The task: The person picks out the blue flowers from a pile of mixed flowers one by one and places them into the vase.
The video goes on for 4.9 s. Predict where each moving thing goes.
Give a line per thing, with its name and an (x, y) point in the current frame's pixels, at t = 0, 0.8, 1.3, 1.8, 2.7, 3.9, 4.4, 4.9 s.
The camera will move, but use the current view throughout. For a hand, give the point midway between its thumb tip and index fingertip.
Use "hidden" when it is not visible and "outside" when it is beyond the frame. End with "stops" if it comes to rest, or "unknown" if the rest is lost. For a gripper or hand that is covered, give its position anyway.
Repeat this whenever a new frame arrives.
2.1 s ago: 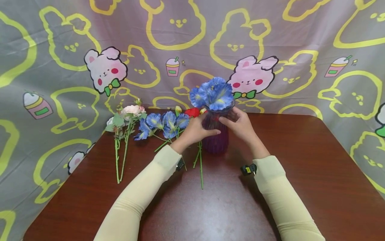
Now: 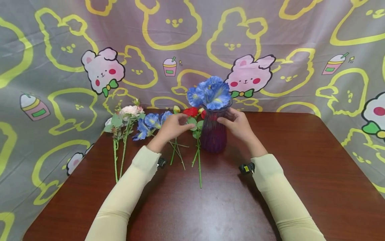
blue iris flower: (167, 116) (167, 116) (173, 122) (173, 122) (171, 109) (169, 83) (170, 78) (202, 78)
left hand: (192, 121) (178, 142) (179, 145) (178, 144) (178, 134) (182, 115) (187, 112) (208, 116)
right hand: (218, 113) (218, 113) (218, 113) (218, 113) (218, 113) (227, 105) (237, 96) (238, 95)

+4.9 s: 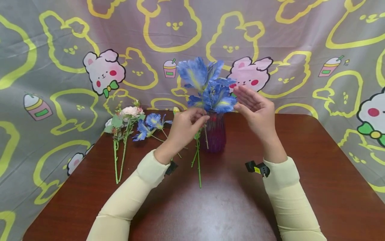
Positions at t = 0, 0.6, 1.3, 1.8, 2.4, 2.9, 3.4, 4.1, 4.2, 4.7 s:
blue iris flower: (202, 78) (232, 79) (239, 82) (244, 80) (255, 76) (272, 63) (289, 46) (300, 32) (301, 31) (285, 37)
left hand: (208, 116) (228, 120) (232, 123) (225, 124) (208, 131) (212, 121) stops
right hand: (236, 96) (228, 104) (231, 105) (234, 102) (243, 98) (256, 84) (268, 64) (277, 50) (276, 49) (263, 55)

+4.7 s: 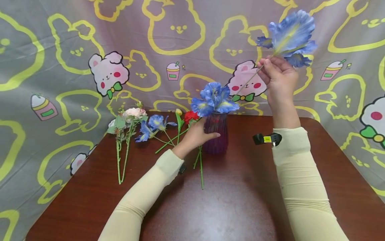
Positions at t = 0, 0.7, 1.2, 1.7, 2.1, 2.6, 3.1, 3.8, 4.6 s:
blue iris flower: (288, 42) (250, 64) (240, 71) (238, 76) (233, 78) (223, 84) stops
right hand: (266, 59) (238, 79) (229, 86) (228, 91) (227, 93) (228, 94) (231, 94) (232, 104) (222, 114)

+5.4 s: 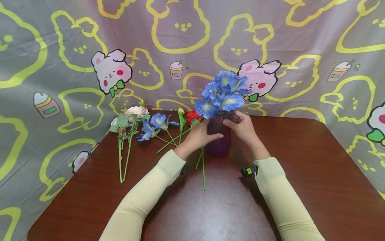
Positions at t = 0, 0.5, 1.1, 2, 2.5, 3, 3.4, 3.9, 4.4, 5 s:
blue iris flower: (160, 123) (160, 123) (160, 123) (160, 123) (160, 123) (160, 123) (160, 122) (164, 121) (165, 117) (167, 107)
left hand: (218, 125) (218, 124) (202, 125) (175, 145) (175, 147) (175, 145) (173, 145) (171, 143) (168, 140) (172, 134)

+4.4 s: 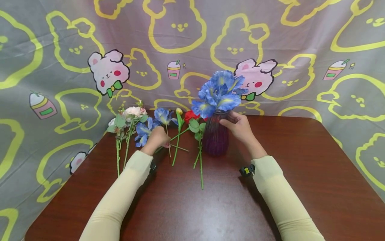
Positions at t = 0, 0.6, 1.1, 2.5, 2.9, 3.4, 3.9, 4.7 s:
blue iris flower: (163, 117) (164, 107) (166, 98) (178, 80) (190, 78) (218, 88) (233, 90) (239, 89)
left hand: (166, 140) (169, 134) (172, 127) (189, 114) (198, 117) (213, 124) (222, 129) (228, 131)
right hand: (220, 116) (220, 116) (221, 116) (227, 113) (233, 112) (234, 111) (229, 112) (230, 111)

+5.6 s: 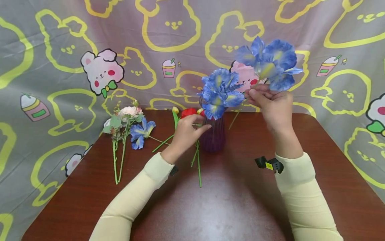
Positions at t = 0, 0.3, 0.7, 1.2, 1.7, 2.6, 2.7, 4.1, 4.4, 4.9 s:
blue iris flower: (269, 67) (282, 59) (298, 50) (303, 48) (295, 45) (267, 53) (261, 57) (236, 71) (236, 73) (234, 75)
right hand: (250, 89) (261, 79) (270, 68) (270, 66) (267, 65) (244, 75) (240, 77) (228, 90) stops

